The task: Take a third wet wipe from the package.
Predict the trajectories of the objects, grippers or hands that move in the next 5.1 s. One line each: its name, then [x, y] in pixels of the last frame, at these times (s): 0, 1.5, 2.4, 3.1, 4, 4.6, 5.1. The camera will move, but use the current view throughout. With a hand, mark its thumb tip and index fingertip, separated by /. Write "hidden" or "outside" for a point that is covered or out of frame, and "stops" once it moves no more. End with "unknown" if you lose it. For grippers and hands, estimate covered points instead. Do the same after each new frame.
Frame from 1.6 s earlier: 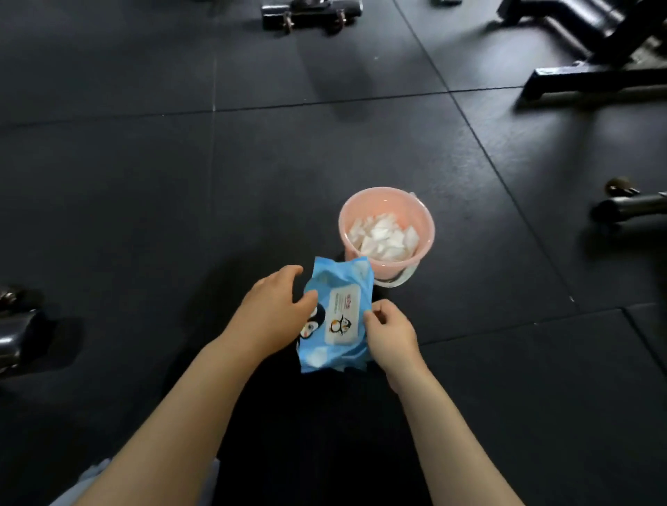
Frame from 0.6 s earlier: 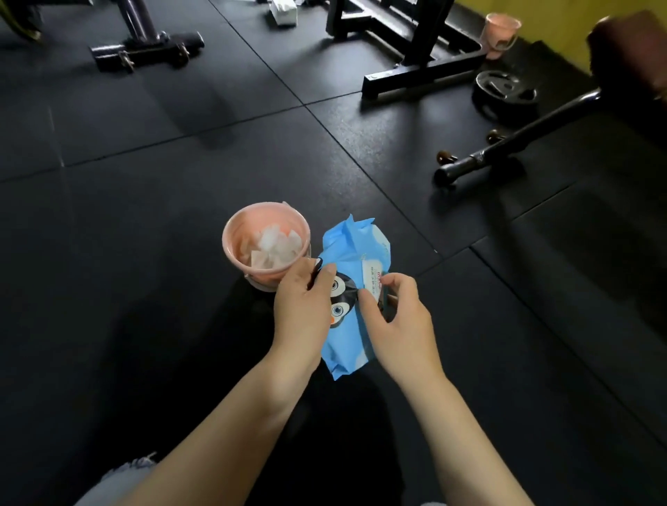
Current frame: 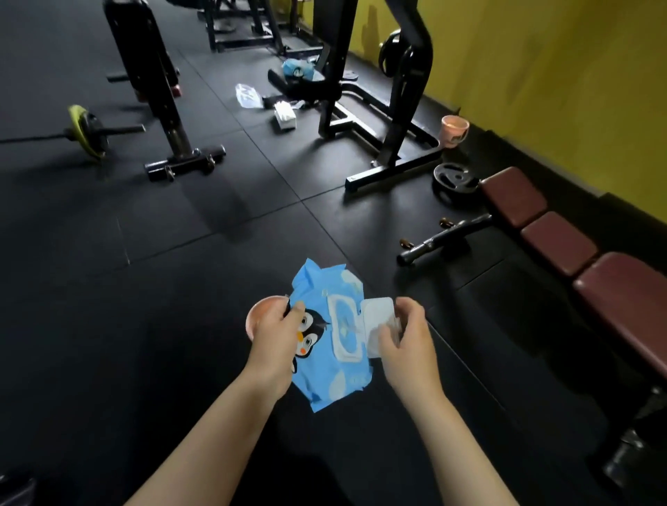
blue penguin wet wipe package: [329, 334] [416, 213] [420, 175] [433, 135] [436, 136] [448, 154] [353, 317]
white wet wipe: hidden hidden [526, 130] hidden hidden [510, 200] [477, 196]
left hand: [301, 303]/[311, 316] [402, 170]/[405, 186] [407, 145]/[411, 158] [404, 125]/[410, 131] [407, 123]/[412, 134] [438, 119]/[428, 138] [412, 190]/[393, 179]
right hand: [381, 324]/[391, 301] [436, 201]/[440, 206] [558, 102]/[542, 107] [466, 145]/[447, 123] [461, 137]/[446, 126] [461, 151]/[463, 162] [470, 179]/[458, 167]

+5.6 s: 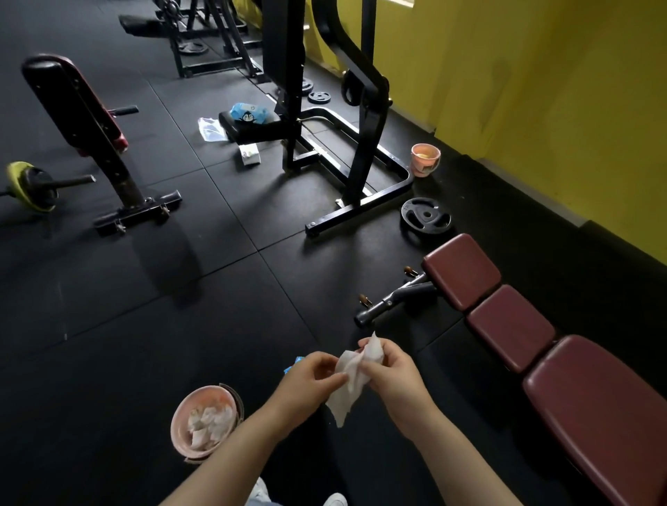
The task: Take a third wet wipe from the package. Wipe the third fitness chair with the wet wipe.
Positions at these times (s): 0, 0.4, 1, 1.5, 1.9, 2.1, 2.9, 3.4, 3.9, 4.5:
white wet wipe: [352, 378] [373, 364] [444, 345] [442, 288] [450, 264] [455, 260] [511, 228] [493, 260] [448, 240] [462, 242]
left hand: [348, 374]/[345, 366] [354, 347]/[358, 361] [423, 317]/[424, 325] [430, 253]/[432, 235] [429, 253]/[441, 244] [436, 245]/[441, 244] [502, 230]/[515, 232] [440, 249]/[440, 249] [431, 245]/[434, 250] [427, 249]/[437, 249]
right hand: [359, 365]/[357, 348] [406, 365]/[410, 356] [462, 366]/[464, 367] [470, 297]/[479, 294] [477, 279]/[472, 268] [481, 273]/[473, 270] [507, 228]/[507, 231] [499, 261]/[494, 261] [450, 243]/[444, 239] [464, 253]/[460, 240]

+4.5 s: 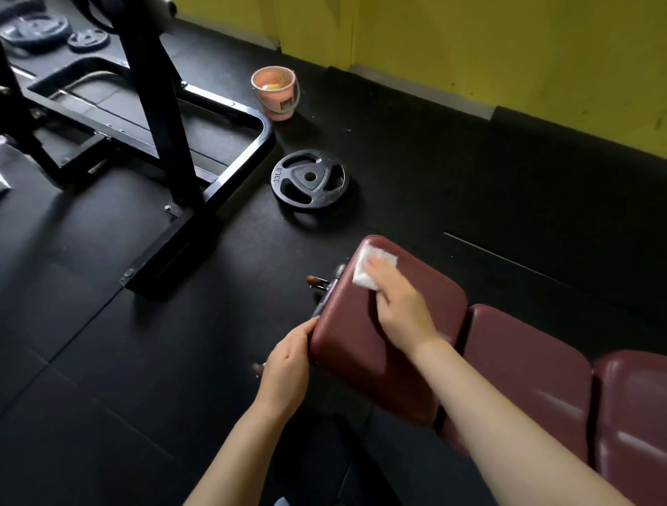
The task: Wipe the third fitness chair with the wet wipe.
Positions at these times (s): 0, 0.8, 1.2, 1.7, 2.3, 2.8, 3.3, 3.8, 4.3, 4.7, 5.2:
white wet wipe: [373, 267] [377, 327] [389, 393] [410, 403] [429, 412] [440, 397] [449, 292] [426, 417] [336, 372] [377, 366] [413, 366]
left hand: [305, 329]/[329, 316] [314, 320]/[331, 303] [311, 317]/[332, 303] [311, 321]/[332, 306] [296, 337]/[314, 322] [303, 352]/[317, 327] [303, 346]/[320, 331] [301, 346]/[319, 331] [291, 344]/[316, 330] [295, 340]/[318, 329] [297, 342]/[321, 329]
right hand: [386, 291]/[368, 263] [402, 337]/[375, 325] [411, 405]/[382, 392] [437, 417]/[403, 402] [457, 427]/[424, 407] [451, 415]/[431, 395] [467, 300]/[453, 282] [445, 438]/[428, 438] [342, 385]/[339, 376] [379, 373]/[373, 365] [413, 371]/[412, 365]

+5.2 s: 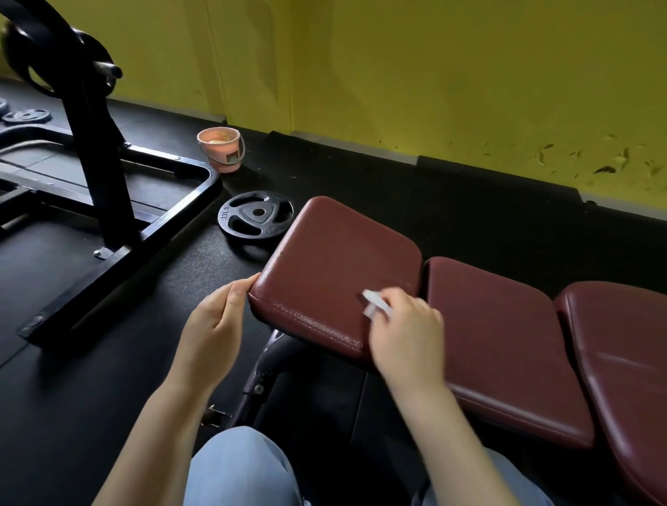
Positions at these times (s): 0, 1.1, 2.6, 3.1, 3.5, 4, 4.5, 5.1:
white wet wipe: [376, 304] [417, 278] [282, 210] [405, 230] [323, 189] [415, 242] [490, 282] [442, 269]
left hand: [238, 285]/[266, 271] [236, 284]/[265, 276] [252, 281]/[269, 281] [249, 280]/[264, 289] [248, 284]/[265, 290] [244, 285]/[263, 292] [303, 285]/[303, 267] [452, 365]/[428, 327]
right hand: [376, 308]/[375, 304] [423, 281]/[418, 277] [290, 213]/[287, 207] [402, 235]/[405, 235] [329, 195]/[330, 189] [415, 243]/[416, 247] [500, 278]/[491, 277] [460, 277]/[436, 263]

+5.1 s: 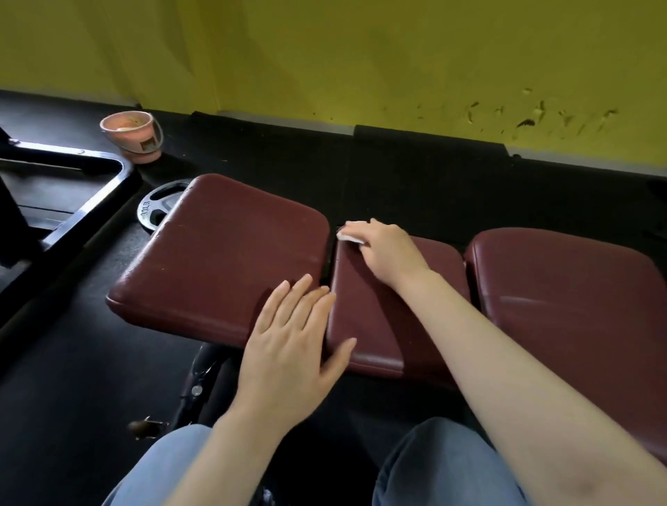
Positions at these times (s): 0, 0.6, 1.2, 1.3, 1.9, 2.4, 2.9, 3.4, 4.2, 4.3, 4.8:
white wet wipe: [349, 237] [348, 259] [367, 270] [448, 280] [452, 317] [419, 339] [482, 358] [483, 372] [354, 227] [346, 238] [359, 230]
left hand: [347, 336]/[327, 300] [350, 361]/[328, 295] [343, 362]/[315, 313] [343, 361]/[316, 315] [341, 363]/[316, 318] [336, 359]/[319, 304] stops
right hand: [367, 242]/[344, 231] [356, 275]/[329, 262] [386, 291]/[354, 278] [465, 299]/[434, 284] [451, 337]/[425, 310] [418, 372]/[396, 340] [485, 391]/[463, 359] [496, 403]/[478, 366] [362, 220]/[362, 221] [354, 229]/[355, 232] [369, 216]/[370, 222]

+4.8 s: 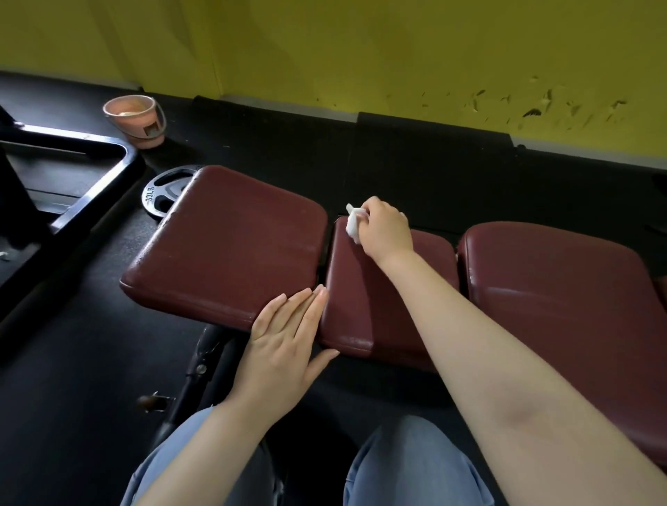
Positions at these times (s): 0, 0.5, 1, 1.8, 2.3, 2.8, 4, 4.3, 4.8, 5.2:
white wet wipe: [355, 222] [367, 233] [389, 281] [414, 230] [427, 230] [451, 291] [501, 378] [634, 411] [528, 404] outside
left hand: [332, 342]/[317, 292] [333, 343]/[319, 292] [335, 344]/[321, 291] [394, 333]/[370, 284] [391, 334]/[371, 287] [396, 339]/[371, 290] [405, 355]/[382, 293] [501, 420]/[504, 356] [502, 417]/[491, 361] [499, 417]/[487, 358]
right hand: [365, 209]/[366, 215] [376, 224]/[379, 231] [397, 275]/[398, 278] [427, 233]/[430, 228] [441, 235]/[444, 229] [458, 285]/[463, 297] [523, 383]/[524, 388] [666, 433]/[666, 433] [545, 410]/[540, 408] outside

